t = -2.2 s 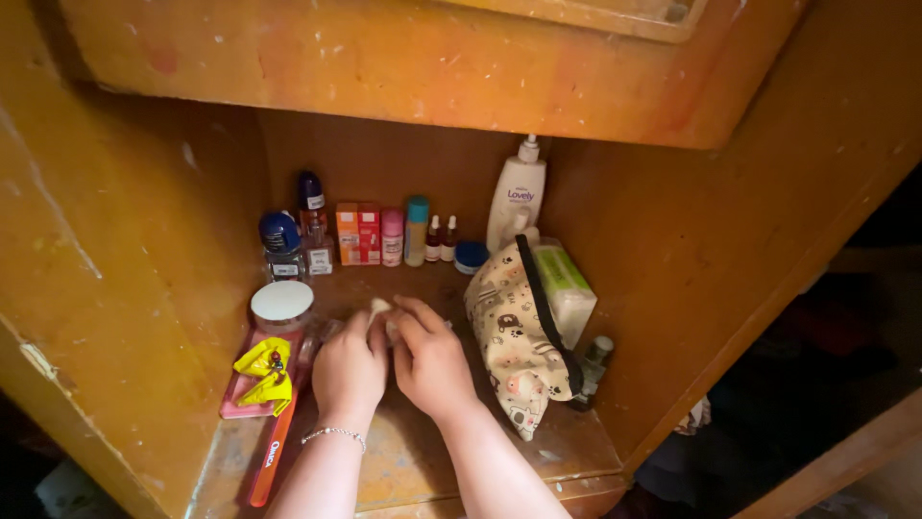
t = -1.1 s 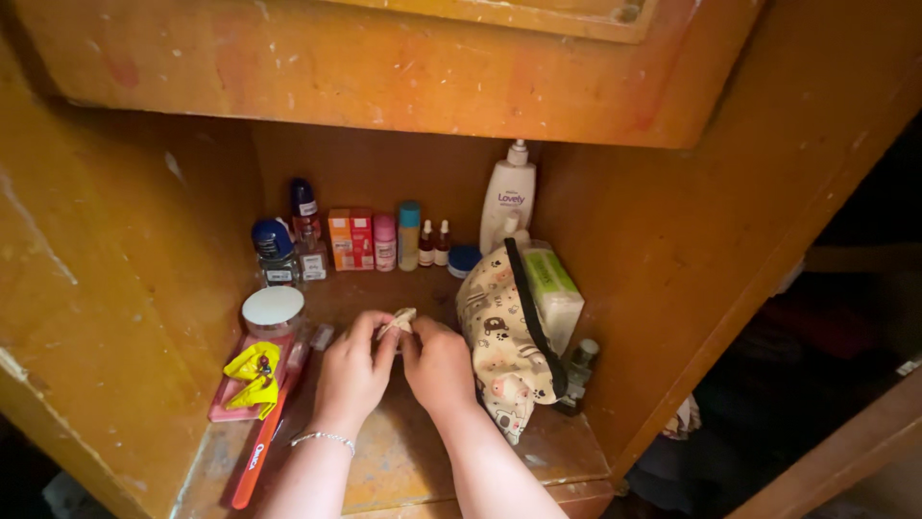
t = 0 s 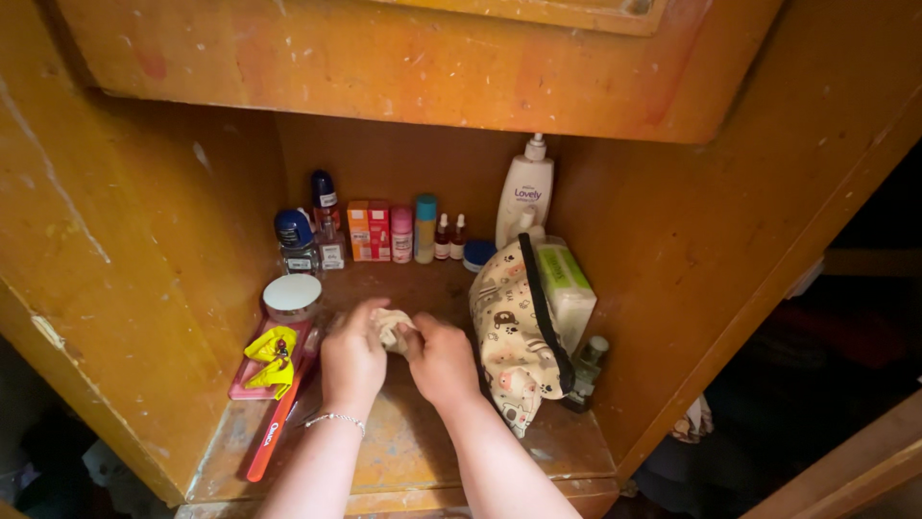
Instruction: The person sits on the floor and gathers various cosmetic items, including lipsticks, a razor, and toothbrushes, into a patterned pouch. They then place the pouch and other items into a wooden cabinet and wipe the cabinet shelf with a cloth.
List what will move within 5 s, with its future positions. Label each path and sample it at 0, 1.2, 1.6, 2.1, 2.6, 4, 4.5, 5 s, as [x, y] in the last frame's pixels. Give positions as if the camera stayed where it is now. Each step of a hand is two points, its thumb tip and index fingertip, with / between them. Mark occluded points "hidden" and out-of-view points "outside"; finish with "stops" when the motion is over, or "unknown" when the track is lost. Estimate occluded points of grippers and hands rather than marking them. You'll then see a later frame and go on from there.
small beige cloth: [390, 329] [387, 332] [404, 352] [407, 344] [408, 324] hidden [394, 334] [407, 336]
left hand: [371, 322]/[383, 302] [391, 336]/[389, 314] [384, 342]/[399, 322] [388, 329]/[386, 308] [339, 316]/[331, 282] [392, 341]/[396, 323] [382, 351]/[381, 343] [404, 369]/[405, 369]
right hand: [405, 330]/[412, 330] [410, 353]/[402, 327] [416, 352]/[413, 343] [422, 344]/[409, 322] [399, 357]/[410, 350] [408, 355]/[403, 339] [422, 344]/[426, 324] [430, 339]/[428, 318]

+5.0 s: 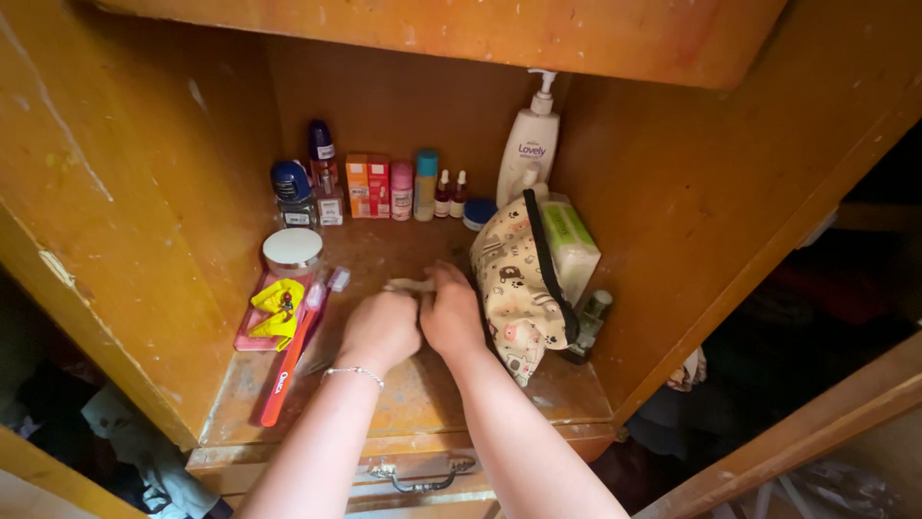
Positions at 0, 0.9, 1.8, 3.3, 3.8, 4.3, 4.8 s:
small beige cloth: [408, 287] [380, 281] [407, 278] [369, 272] [373, 285] [378, 299] [383, 313]
left hand: [405, 319]/[406, 320] [386, 301]/[385, 308] [411, 303]/[418, 300] [407, 294]/[395, 274] [403, 291]/[391, 247] [409, 279]/[398, 243] [381, 266]/[375, 237]
right hand: [432, 290]/[429, 269] [436, 294]/[429, 271] [435, 291]/[428, 276] [430, 295]/[425, 278] [426, 295]/[426, 264] [426, 278]/[429, 253] [453, 254]/[427, 243]

